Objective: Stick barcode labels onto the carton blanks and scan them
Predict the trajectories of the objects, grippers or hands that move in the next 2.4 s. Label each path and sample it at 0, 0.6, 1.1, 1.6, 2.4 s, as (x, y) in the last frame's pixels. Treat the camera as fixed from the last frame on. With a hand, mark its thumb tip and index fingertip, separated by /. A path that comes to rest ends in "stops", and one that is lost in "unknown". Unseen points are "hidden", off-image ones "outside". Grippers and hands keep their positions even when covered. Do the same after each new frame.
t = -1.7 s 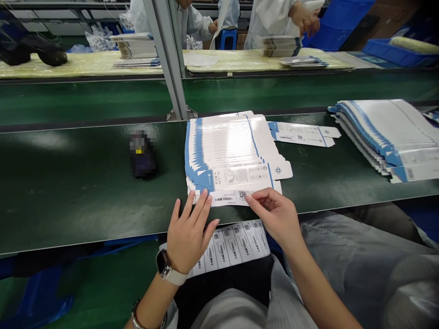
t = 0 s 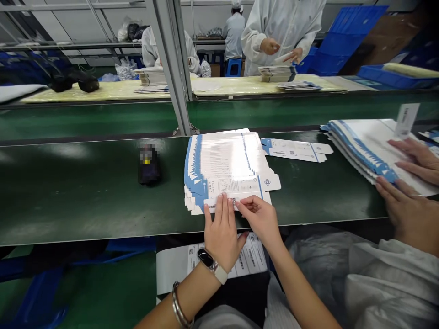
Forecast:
blue and white carton blank: (235, 191) (232, 191) (301, 173) (291, 149) (296, 149)
white barcode label: (226, 204) (220, 206) (280, 176) (284, 153) (287, 153)
strip of barcode labels: (213, 263) (213, 263) (213, 263) (224, 260) (212, 264)
left hand: (246, 228)/(231, 198) (256, 227)/(247, 198) unknown
right hand: (237, 202)/(239, 206) (268, 199)/(268, 195) (343, 186)/(345, 189) (346, 145)/(358, 145) (193, 249)/(194, 253)

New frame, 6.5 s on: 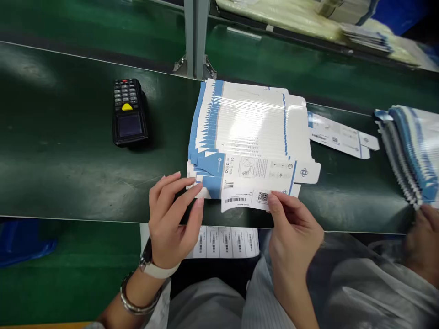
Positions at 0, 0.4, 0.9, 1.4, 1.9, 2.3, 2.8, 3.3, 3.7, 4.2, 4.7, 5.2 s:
white barcode label: (247, 199) (244, 193) (243, 195) (242, 193) (243, 193) (242, 192) (242, 189) (248, 186) (246, 192) stops
left hand: (197, 201)/(204, 187) (208, 212)/(217, 199) (210, 207)/(219, 192) (211, 205)/(220, 191) (212, 206)/(220, 191) (212, 206)/(220, 190) (218, 209)/(224, 185) (248, 213)/(238, 174) (249, 213)/(241, 175) (288, 232)/(281, 189) (187, 245)/(187, 231) (203, 233)/(198, 221)
right hand: (270, 199)/(275, 195) (267, 201)/(273, 195) (266, 200)/(271, 194) (266, 198)/(268, 193) (265, 198)/(268, 192) (266, 196)/(267, 192) (263, 190)/(261, 185) (265, 187)/(260, 183) (289, 196)/(287, 184) (284, 194)/(283, 185) (237, 238)/(231, 229) (199, 222)/(201, 227)

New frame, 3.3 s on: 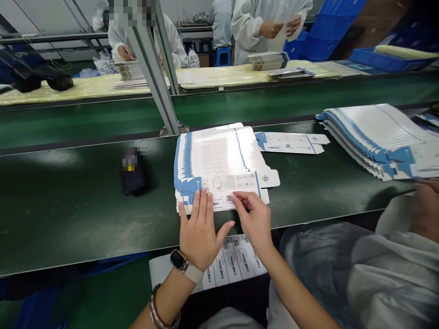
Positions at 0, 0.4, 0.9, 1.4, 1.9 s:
left hand: (231, 223)/(212, 193) (232, 224)/(216, 193) (267, 231)/(250, 196) (193, 274)/(192, 260) (206, 259)/(201, 247)
right hand: (235, 198)/(232, 195) (258, 201)/(255, 191) (256, 200)/(253, 193) (233, 252)/(227, 244) (202, 248)/(205, 254)

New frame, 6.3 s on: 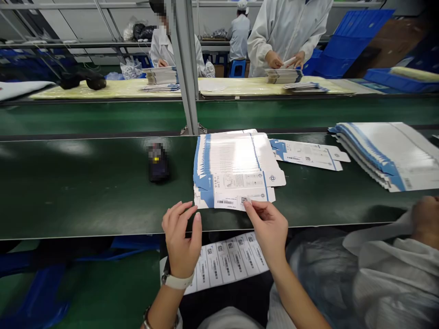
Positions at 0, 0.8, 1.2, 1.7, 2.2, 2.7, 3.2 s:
left hand: (198, 219)/(201, 209) (217, 221)/(213, 200) (217, 221)/(212, 200) (218, 219)/(213, 200) (218, 219)/(213, 200) (225, 219)/(213, 196) (236, 219)/(218, 190)
right hand: (247, 205)/(248, 204) (242, 205)/(240, 203) (241, 205)/(240, 203) (240, 204)/(240, 201) (242, 201)/(243, 199) (243, 197)/(242, 198) (244, 195)/(243, 197)

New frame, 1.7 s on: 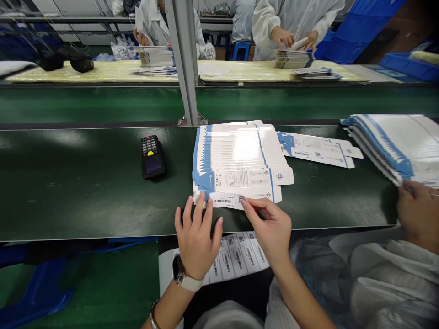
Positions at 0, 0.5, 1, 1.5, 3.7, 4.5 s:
white barcode label: (228, 200) (228, 198) (228, 197) (229, 194) (317, 150) (317, 150)
left hand: (219, 220)/(215, 200) (220, 220)/(214, 200) (227, 220)/(214, 196) (239, 221)/(220, 189) (206, 254)/(203, 238) (184, 259)/(175, 246)
right hand: (245, 205)/(245, 203) (247, 201)/(247, 199) (248, 197)/(247, 198) (249, 196)/(247, 197) (401, 157)/(410, 150) (187, 250)/(187, 248)

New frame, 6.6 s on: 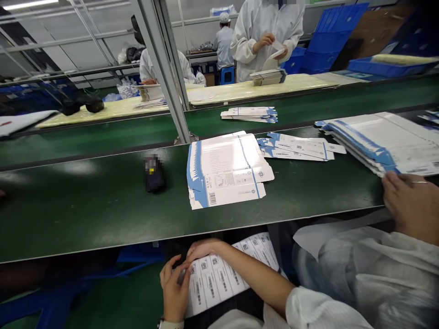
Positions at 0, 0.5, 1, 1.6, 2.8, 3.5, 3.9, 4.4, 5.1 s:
white barcode label: (187, 283) (159, 276) (162, 268) (224, 227) (221, 198) (219, 198) (220, 198) (221, 197) (224, 196)
strip of barcode labels: (223, 274) (218, 264) stops
left hand: (190, 269)/(189, 265) (160, 291)/(166, 283) (139, 263)/(150, 257) (229, 236)/(233, 221) (215, 222)/(207, 200) (215, 223)/(206, 201) (216, 221)/(206, 199) (222, 216)/(208, 195) (244, 217)/(225, 190)
right hand: (187, 266)/(189, 267) (162, 268)/(169, 266) (164, 323)/(166, 316) (233, 229)/(229, 232) (237, 195)/(238, 197) (234, 195)/(235, 197) (234, 192)/(236, 196) stops

